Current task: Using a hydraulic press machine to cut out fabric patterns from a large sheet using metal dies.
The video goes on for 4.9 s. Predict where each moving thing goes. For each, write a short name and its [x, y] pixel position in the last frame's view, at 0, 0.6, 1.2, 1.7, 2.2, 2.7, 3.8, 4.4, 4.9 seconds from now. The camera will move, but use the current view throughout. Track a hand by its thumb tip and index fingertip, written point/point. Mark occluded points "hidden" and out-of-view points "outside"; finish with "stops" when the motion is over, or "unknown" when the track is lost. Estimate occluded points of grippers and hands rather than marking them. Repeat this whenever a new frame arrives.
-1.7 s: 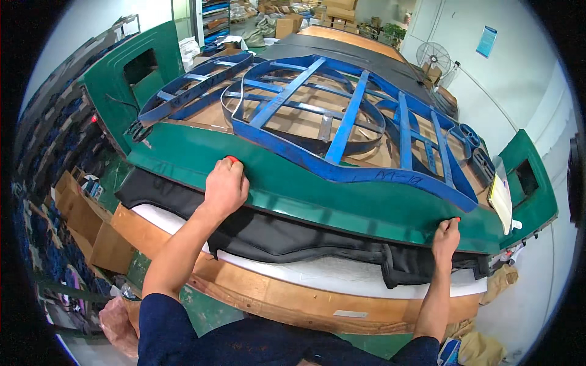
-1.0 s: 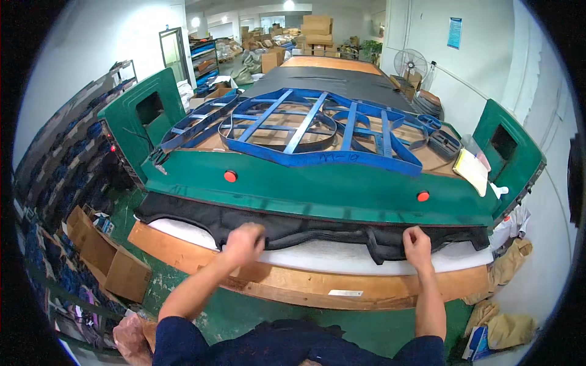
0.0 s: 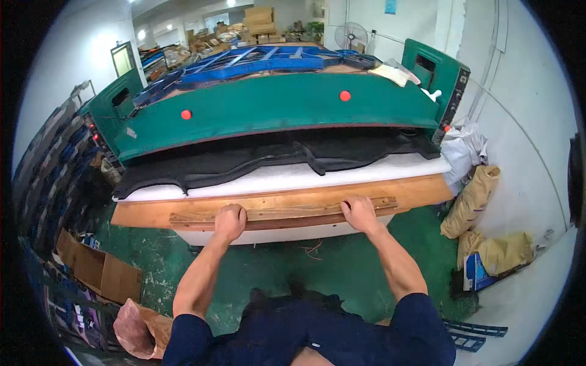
small dark blue cutting die: hidden [412, 143] [412, 143] [411, 149] [416, 151] [416, 150] [418, 143] [412, 142] [322, 148]
wooden sliding tray with white cutting board: [284, 205] [292, 248] [311, 274] stops
black fabric sheet stack: [275, 154] [293, 173] [299, 179] stops
left hand: [242, 211]/[240, 214] [237, 258]/[237, 257] [228, 248]/[226, 250] [395, 161]/[395, 148] [408, 162]/[403, 150] [409, 161]/[404, 150] [405, 162]/[400, 148] [400, 165]/[396, 142] [325, 190]/[321, 179]
right hand: [342, 205]/[345, 205] [349, 244]/[353, 247] [406, 168]/[405, 166] [416, 155]/[410, 151] [413, 157]/[408, 152] [412, 155]/[409, 149] [416, 151]/[416, 140] [412, 148]/[411, 138] [341, 174]/[335, 154]

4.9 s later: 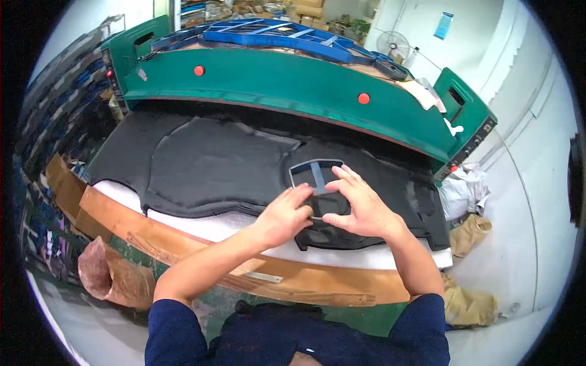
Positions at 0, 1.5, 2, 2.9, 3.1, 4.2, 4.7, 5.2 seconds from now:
small dark blue cutting die: [318, 186] [390, 69] hidden hidden hidden hidden hidden hidden
left hand: [307, 225]/[307, 214] [119, 230]/[108, 215] [112, 195]/[105, 180] [117, 173]/[118, 156] [117, 160]/[120, 144] [123, 155]/[126, 141] [123, 151]/[126, 137] [124, 150]/[127, 137]
right hand: [332, 216]/[333, 191] [400, 56]/[408, 56] [206, 31]/[215, 21] [134, 160]/[142, 138] [145, 163]/[153, 145] [169, 82]/[175, 84] [170, 37]/[179, 36] unknown

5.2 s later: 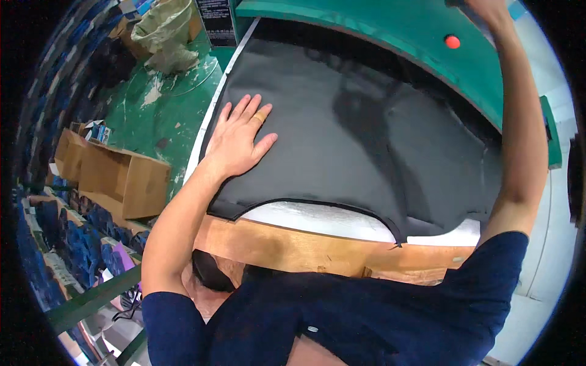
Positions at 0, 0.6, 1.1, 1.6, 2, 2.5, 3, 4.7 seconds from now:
leaf-shaped blue cutting die: hidden [441, 171] [420, 167] [360, 144] [321, 154] [315, 153] [313, 161] [313, 151]
left hand: [268, 137]/[263, 107] [271, 125]/[264, 96] [259, 127]/[253, 98] [227, 114]/[237, 110] [230, 123]/[238, 113] [229, 136]/[230, 123] [204, 135]/[205, 126] [229, 122]/[230, 117]

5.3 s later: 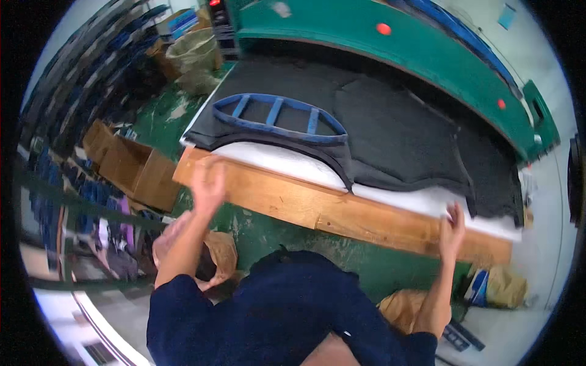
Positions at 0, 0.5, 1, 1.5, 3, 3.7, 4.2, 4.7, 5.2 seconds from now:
wooden sliding tray with white cutting board: [362, 220] [362, 220] [399, 222] [384, 213] [394, 180] [419, 181] stops
left hand: [221, 167]/[218, 158] [347, 212]/[345, 206] [336, 219]/[339, 209] [334, 207]/[336, 198] [340, 158]/[334, 161] [357, 79]/[354, 82] [357, 80]/[352, 83] [441, 77]/[441, 44] [441, 75]/[432, 51]
right hand: [444, 216]/[455, 201] [469, 237]/[471, 233] [469, 244]/[468, 243] [464, 241]/[462, 241] [451, 215]/[451, 211] [501, 161]/[498, 164] [501, 161]/[499, 164] [522, 113]/[521, 115] [502, 101]/[505, 96]

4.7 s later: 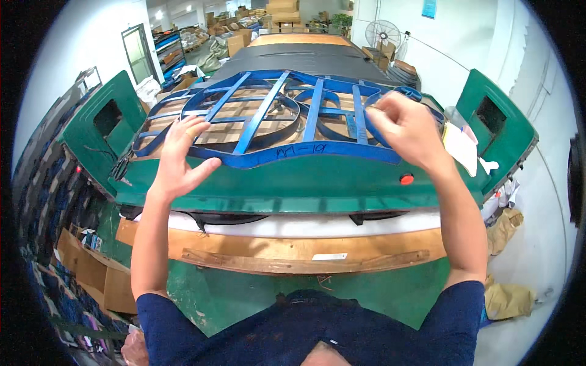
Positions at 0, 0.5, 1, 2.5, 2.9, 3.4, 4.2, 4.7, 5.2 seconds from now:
leaf-shaped blue cutting die: [151, 223] [151, 223] [151, 223] [151, 223] [151, 223] [151, 223] [153, 211] [138, 199] [143, 211]
large blue cutting die with crossbars: [288, 114] [285, 106] [286, 100] [293, 65] stops
wooden sliding tray with white cutting board: [293, 251] [293, 251] [293, 251] [270, 266] [270, 274] [281, 278] [215, 278] stops
black fabric sheet stack: [233, 219] [233, 219] [233, 219] [258, 207] [258, 204] [249, 194] stops
left hand: [216, 161]/[204, 125] [225, 153]/[208, 135] [228, 147]/[209, 126] [245, 268]/[241, 266] [243, 282]/[238, 277] [230, 298]/[228, 289] [146, 228]/[141, 202] [146, 227]/[140, 198] [141, 224]/[138, 198]
right hand: [374, 115]/[383, 117] [358, 116]/[365, 104] [356, 107]/[366, 99] [337, 271]/[342, 270] [343, 278]/[346, 277] [350, 277]/[353, 279] [154, 214]/[161, 212] [147, 195]/[155, 192] [156, 209]/[165, 202]

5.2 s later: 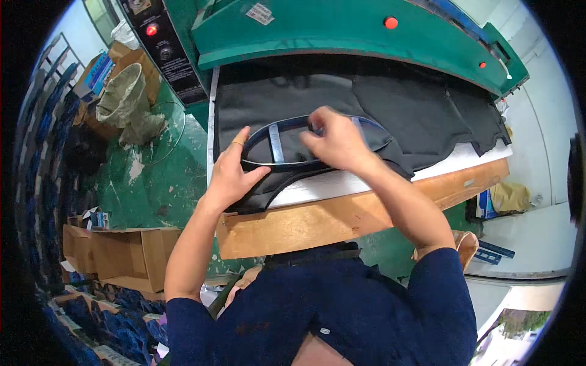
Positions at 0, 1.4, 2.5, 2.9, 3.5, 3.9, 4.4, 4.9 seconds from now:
leaf-shaped blue cutting die: [313, 144] [287, 110] [320, 118] [395, 75] outside outside outside hidden
small dark blue cutting die: hidden hidden hidden hidden [496, 51] [496, 51] [496, 51] [484, 41]
left hand: [265, 171]/[246, 129] [230, 138]/[215, 116] [260, 173]/[272, 135] [350, 149]/[363, 126] outside outside outside [362, 121]/[352, 98]
right hand: [308, 136]/[316, 122] [380, 96]/[377, 93] [367, 98]/[368, 73] [439, 49]/[440, 16] [488, 154]/[491, 145] [508, 175]/[509, 171] [502, 87]/[505, 80] [484, 46]/[486, 43]

